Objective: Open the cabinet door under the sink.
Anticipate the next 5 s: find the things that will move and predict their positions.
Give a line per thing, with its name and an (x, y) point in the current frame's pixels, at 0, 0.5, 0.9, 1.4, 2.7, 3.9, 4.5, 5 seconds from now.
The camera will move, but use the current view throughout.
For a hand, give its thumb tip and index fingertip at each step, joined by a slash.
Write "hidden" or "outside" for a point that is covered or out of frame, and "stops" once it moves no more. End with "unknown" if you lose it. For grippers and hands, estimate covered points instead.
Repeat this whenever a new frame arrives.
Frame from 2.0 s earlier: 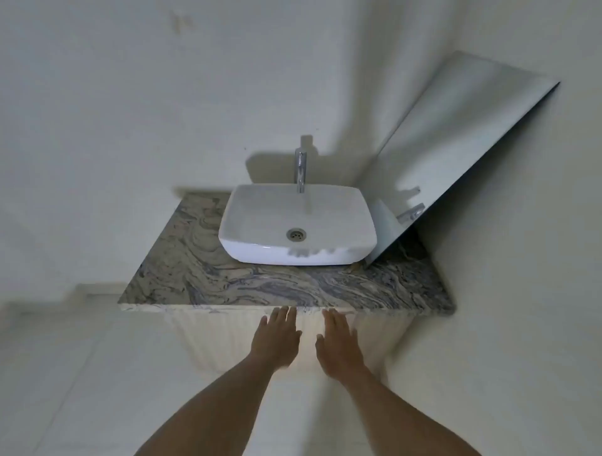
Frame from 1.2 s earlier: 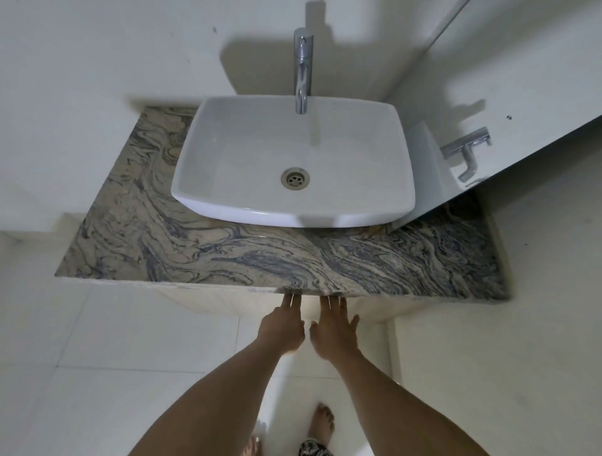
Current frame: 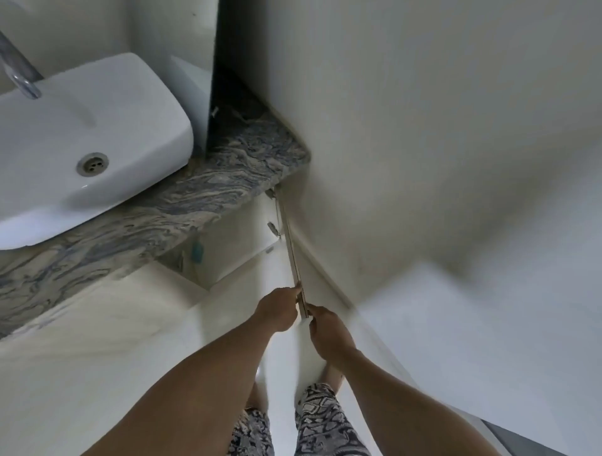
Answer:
light wood cabinet door: (293, 259) (308, 242) (311, 242) (286, 239) stops
light wood cabinet door: (108, 315) (108, 315) (108, 315) (108, 315) (117, 332) (86, 400) (108, 367) (108, 367)
left hand: (286, 305)/(300, 282) (340, 276)/(352, 253) (300, 275)/(296, 249) (159, 309)/(141, 289) (123, 355)/(117, 311) outside (46, 447)/(12, 422) (153, 330)/(132, 310)
right hand: (316, 320)/(304, 304) (374, 287)/(369, 268) (354, 271)/(349, 251) (203, 282)/(193, 265) (161, 315)/(146, 308) outside (97, 376)/(72, 366) (198, 298)/(188, 285)

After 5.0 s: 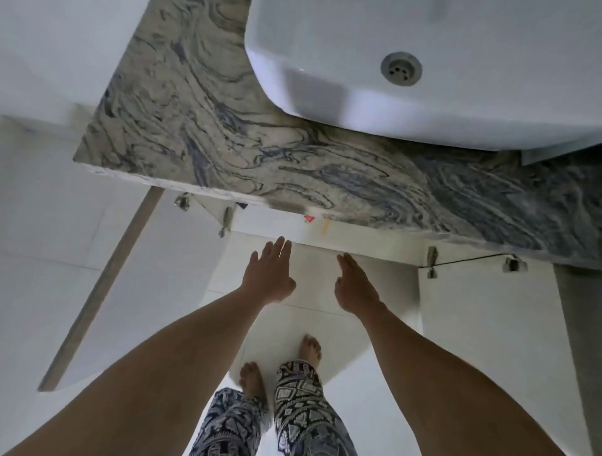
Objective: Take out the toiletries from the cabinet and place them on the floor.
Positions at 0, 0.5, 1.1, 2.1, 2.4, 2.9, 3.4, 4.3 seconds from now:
red and white toothpaste tube: (309, 218) (309, 218) (309, 218) (309, 218) (321, 214) (319, 240) (322, 283) (316, 285)
yellow toothbrush: (325, 227) (325, 227) (325, 227) (325, 227) (329, 220) (329, 229) (338, 273) (325, 282)
left hand: (289, 275)/(286, 237) (319, 251)/(316, 226) (339, 213)/(336, 196) (316, 220)/(317, 211) (314, 223)/(315, 214) (319, 240)/(315, 229) (321, 284)/(320, 280) (318, 279)/(314, 271)
right hand: (342, 279)/(340, 254) (356, 247)/(357, 233) (361, 211)/(365, 200) (342, 216)/(340, 211) (325, 228)/(326, 224) (337, 238)/(336, 226) (335, 280)/(339, 277) (326, 284)/(330, 277)

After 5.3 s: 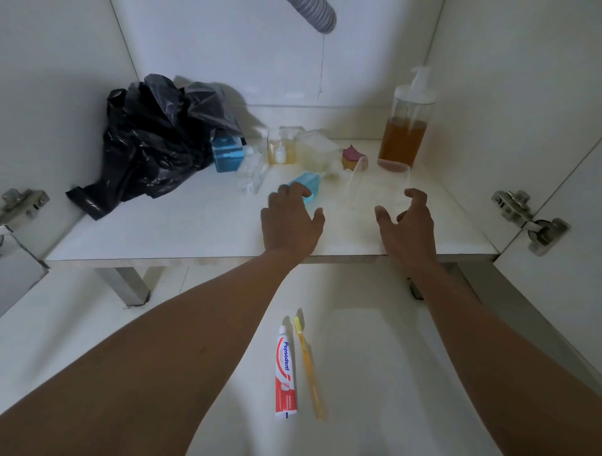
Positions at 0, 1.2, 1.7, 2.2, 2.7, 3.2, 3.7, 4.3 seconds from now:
clear plastic container: (378, 186) (412, 200) (387, 320) (355, 325) (369, 331) (368, 346) stops
left hand: (320, 207)/(306, 193) (365, 231)/(365, 212) (341, 331)/(350, 315) (324, 334)/(306, 296) (337, 348)/(335, 342) (347, 333)/(327, 353) (313, 204)/(295, 186) (293, 201)/(284, 181)
right hand: (378, 205)/(405, 190) (432, 241)/(457, 217) (411, 333)/(447, 304) (386, 335)/(408, 327) (388, 331)/(414, 314) (395, 321)/(402, 303) (365, 225)/(364, 213) (303, 174)/(310, 167)

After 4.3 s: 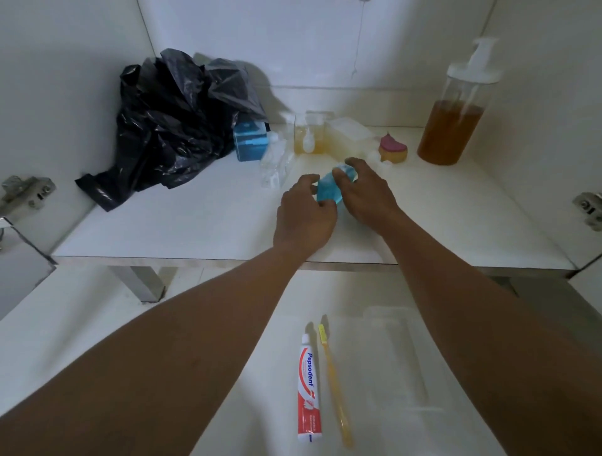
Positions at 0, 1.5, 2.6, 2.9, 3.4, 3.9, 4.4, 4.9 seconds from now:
small blue pump bottle: (334, 185) (511, 359) (495, 370) stops
small clear pump bottle: (277, 162) (473, 325) (464, 343) stops
cream translucent pump bottle: (351, 139) (351, 139) (351, 139) (351, 139) (351, 139) (351, 139) (361, 141) (370, 194)
pink and yellow sponge: (392, 149) (392, 149) (392, 149) (392, 149) (392, 149) (392, 149) (396, 154) (410, 196)
left hand: (325, 197)/(315, 173) (500, 349)/(474, 306) (485, 330)/(457, 291) (491, 287)/(474, 272) (378, 221)/(358, 195) (361, 174)/(382, 145) (378, 178)/(380, 168) (393, 229)/(398, 216)
right hand: (338, 166)/(345, 158) (498, 347)/(541, 315) (522, 340)/(554, 334) (519, 276)/(528, 269) (411, 208)/(420, 191) (393, 168)/(402, 137) (387, 170)/(394, 151) (390, 223)/(405, 183)

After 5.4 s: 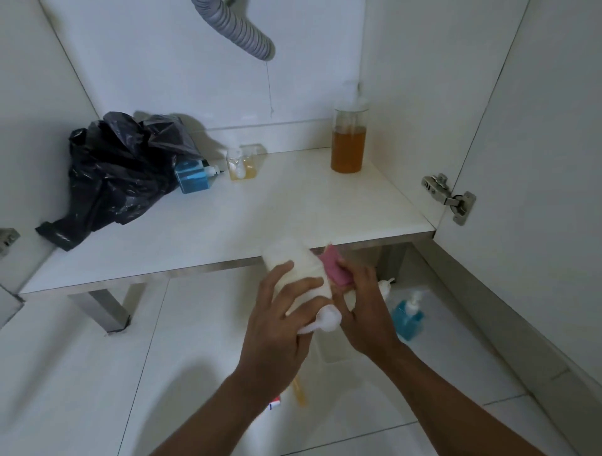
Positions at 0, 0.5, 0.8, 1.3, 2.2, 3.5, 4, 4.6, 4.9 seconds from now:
cream translucent pump bottle: (299, 277) (242, 302) (252, 291) (255, 297) stops
pink and yellow sponge: (335, 267) (283, 288) (284, 294) (286, 305) (295, 309) stops
square blue pump bottle: (193, 176) (193, 176) (193, 176) (193, 176) (193, 176) (204, 182) (217, 218) (328, 318) (348, 384)
square yellow pump bottle: (242, 164) (242, 164) (242, 164) (242, 164) (242, 164) (230, 170) (245, 201) (348, 281) (391, 382)
left hand: (309, 304)/(318, 297) (229, 290)/(227, 281) (247, 273)/(244, 272) (257, 277)/(243, 271) (244, 234)/(233, 233) (210, 194)/(192, 168) (227, 230)/(214, 199) (343, 336)/(325, 297) (359, 382)/(345, 354)
right hand: (331, 288)/(339, 263) (287, 300)/(291, 281) (281, 303)/(290, 285) (282, 311)/(291, 295) (262, 240)/(262, 228) (230, 188)/(240, 186) (249, 223)/(259, 219) (350, 284)/(364, 272) (376, 356)/(395, 350)

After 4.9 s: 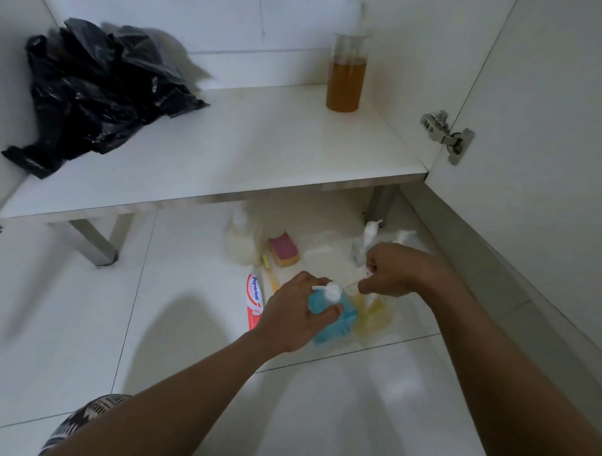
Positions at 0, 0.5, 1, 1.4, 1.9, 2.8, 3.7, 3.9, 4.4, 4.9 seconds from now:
square blue pump bottle: (331, 313) (321, 292) (317, 307) stops
square yellow pump bottle: (371, 310) (348, 283) (349, 290) stops
tall amber soap dispenser: (347, 69) (347, 69) (347, 69) (347, 69) (347, 69) (340, 111) (417, 267) (410, 271) (412, 276) (395, 279)
left hand: (343, 306)/(331, 284) (329, 291)/(315, 268) (334, 264)/(313, 245) (335, 151)/(322, 137) (346, 120)/(314, 87) (334, 164)/(315, 127) (391, 286)/(394, 265) (387, 287)/(389, 267) (378, 260)/(387, 247) (281, 164)/(274, 155)
right hand: (360, 285)/(378, 280) (347, 274)/(360, 267) (341, 253)/(358, 243) (341, 155)/(353, 142) (326, 96)/(371, 81) (319, 144)/(353, 122) (404, 290)/(426, 266) (392, 304)/(418, 270) (425, 256)/(451, 230) (327, 169)/(348, 150)

